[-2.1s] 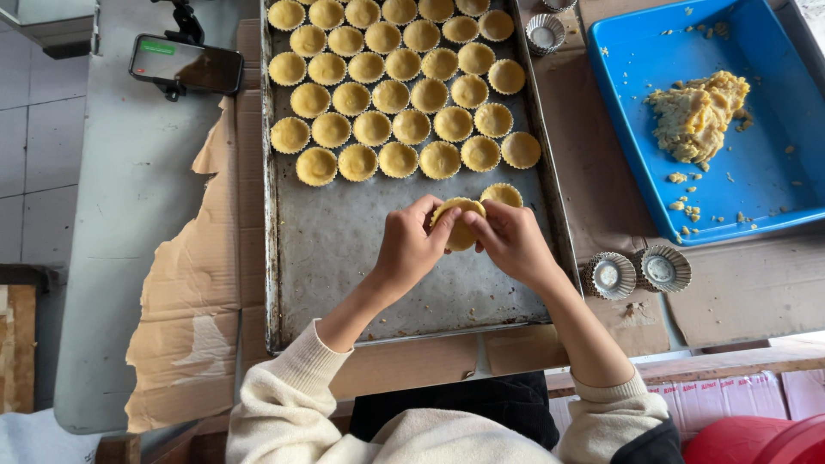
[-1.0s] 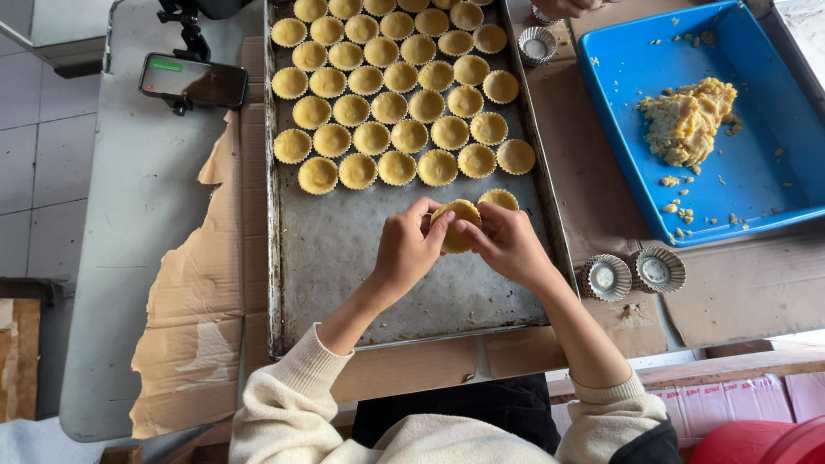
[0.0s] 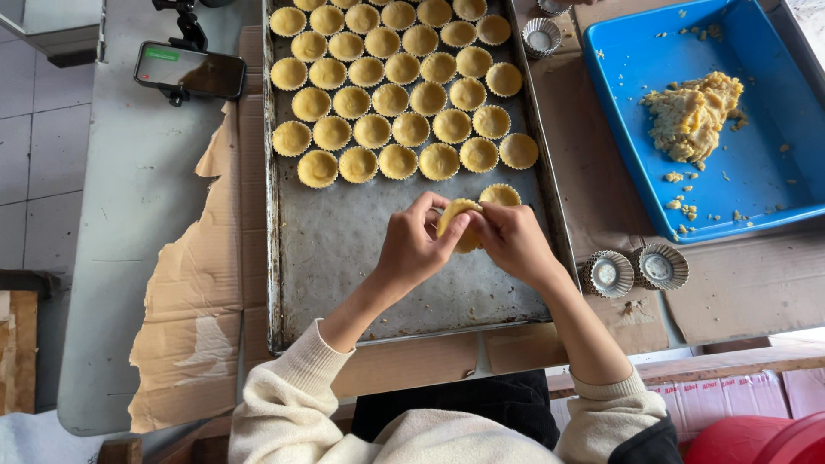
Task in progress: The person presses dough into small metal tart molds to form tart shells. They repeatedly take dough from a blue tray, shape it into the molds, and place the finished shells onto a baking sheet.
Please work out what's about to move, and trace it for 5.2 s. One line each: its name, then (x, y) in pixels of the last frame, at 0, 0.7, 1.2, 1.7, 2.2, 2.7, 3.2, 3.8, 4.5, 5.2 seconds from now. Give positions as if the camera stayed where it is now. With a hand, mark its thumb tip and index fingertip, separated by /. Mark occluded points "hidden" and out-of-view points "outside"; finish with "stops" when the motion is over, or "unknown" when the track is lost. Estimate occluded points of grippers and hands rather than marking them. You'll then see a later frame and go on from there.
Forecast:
left hand: (463, 216)/(451, 218) (459, 211)/(457, 221) (460, 216)/(461, 212) (463, 216)/(466, 216) (454, 219)/(461, 220) (453, 218)/(458, 212) (458, 213)/(467, 209) (457, 220)/(458, 208) (457, 214)/(458, 204) (453, 214)/(459, 212)

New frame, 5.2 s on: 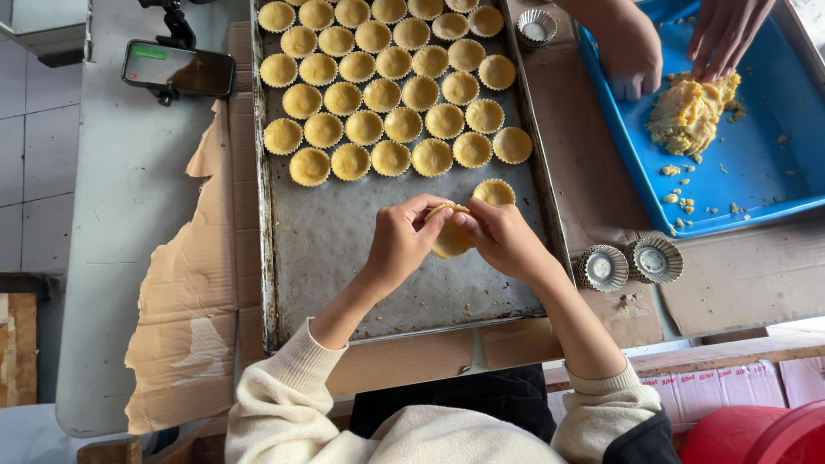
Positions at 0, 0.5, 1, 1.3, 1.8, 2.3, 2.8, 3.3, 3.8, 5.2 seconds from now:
fluted metal tart mold lined with dough: (449, 229) (449, 233) (453, 233) (447, 231) (454, 219) (449, 231) (444, 238) (441, 236) (436, 236) (428, 221)
left hand: (447, 210)/(454, 207) (452, 219)/(456, 211) (454, 221)/(457, 210) (443, 214)/(449, 214) (445, 217)/(448, 205) (451, 225)/(454, 206) (446, 230)/(450, 219) (445, 227)/(449, 215) (443, 227)/(447, 215) (433, 209)/(433, 198)
right hand: (461, 218)/(466, 231) (462, 218)/(468, 232) (463, 216)/(469, 231) (457, 219)/(461, 223) (464, 207)/(464, 200) (463, 217)/(455, 202) (462, 221)/(448, 211) (465, 222)/(455, 212) (453, 227)/(447, 212) (460, 225)/(455, 212)

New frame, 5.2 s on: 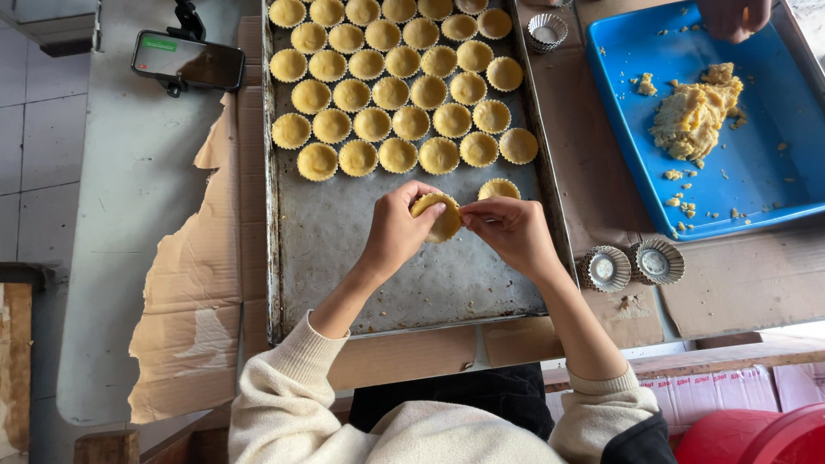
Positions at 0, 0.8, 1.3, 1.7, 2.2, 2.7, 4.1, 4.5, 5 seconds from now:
fluted metal tart mold lined with dough: (436, 217) (449, 231) (477, 241) (551, 239) (599, 221) (534, 216) (467, 225) (469, 228) (460, 225)
left hand: (441, 205)/(441, 194) (453, 220)/(460, 208) (478, 216)/(482, 217) (551, 218)/(562, 218) (586, 217)/(599, 190) (541, 218)/(521, 193) (469, 214)/(468, 205) (458, 209)/(472, 202) (434, 203)/(454, 199)
right hand: (467, 221)/(463, 208) (470, 218)/(469, 206) (569, 199)/(559, 197) (700, 199)/(698, 189) (682, 203)/(671, 197) (567, 236)/(575, 206) (485, 238)/(493, 217) (488, 235)/(493, 221) (485, 243)/(488, 230)

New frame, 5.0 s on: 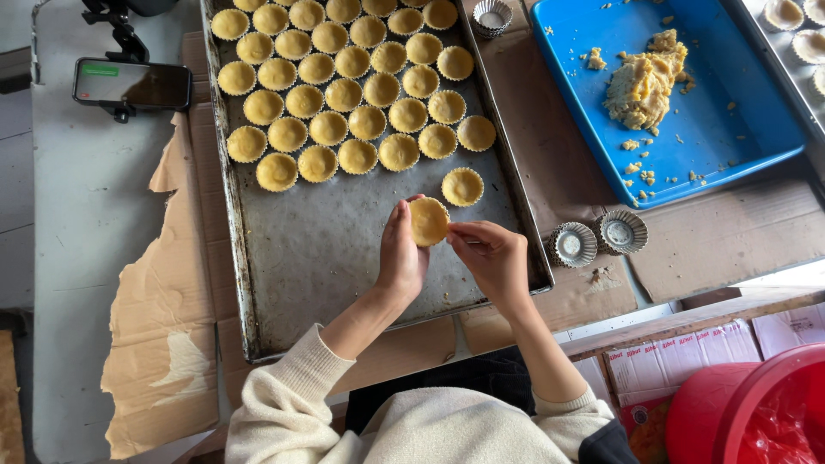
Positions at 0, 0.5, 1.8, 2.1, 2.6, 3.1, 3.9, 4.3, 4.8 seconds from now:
fluted metal tart mold lined with dough: (427, 222) (452, 228) (502, 205) (471, 219) (441, 220) (435, 219) (431, 216) stops
left hand: (399, 203)/(419, 196) (447, 225)/(450, 211) (483, 210)/(485, 186) (469, 211)/(464, 200) (436, 206)/(434, 210) (423, 204)/(424, 208) stops
right hand: (452, 237)/(453, 225) (656, 143)/(649, 144) (543, 193)/(543, 203) (484, 209)/(498, 224) (446, 202)/(458, 211) (435, 201)/(452, 217) (434, 211)/(458, 227) (438, 205)/(455, 214) (437, 205)/(457, 221)

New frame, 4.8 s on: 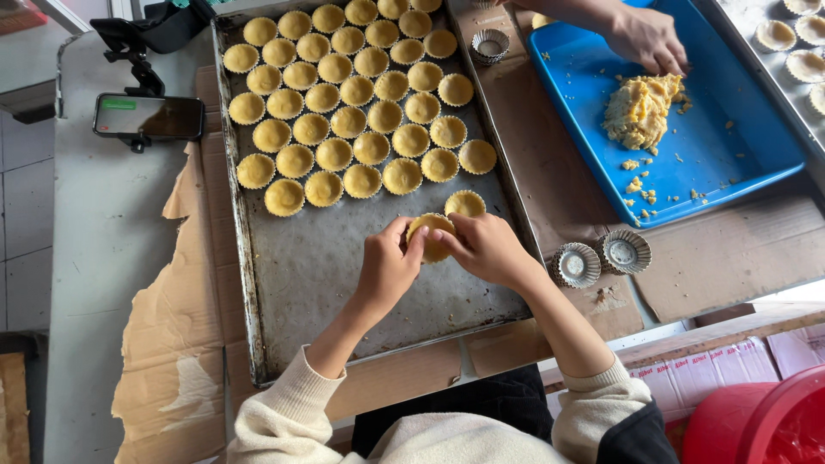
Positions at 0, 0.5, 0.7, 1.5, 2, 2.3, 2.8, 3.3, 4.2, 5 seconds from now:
left hand: (424, 228)/(426, 233) (425, 227)/(427, 230) (416, 222)/(420, 229) (425, 227)/(427, 233) (420, 226)/(425, 229) (432, 232)/(425, 235) (434, 233)/(428, 231) (431, 232)/(434, 238) (422, 227)/(422, 231) (417, 227)/(411, 218)
right hand: (437, 231)/(458, 246) (438, 231)/(462, 247) (437, 234)/(462, 249) (439, 234)/(464, 247) (438, 238)/(457, 250) (438, 237)/(461, 250) (439, 236)/(459, 252) (451, 227)/(431, 222) (443, 230)/(442, 221) (445, 229)/(443, 216)

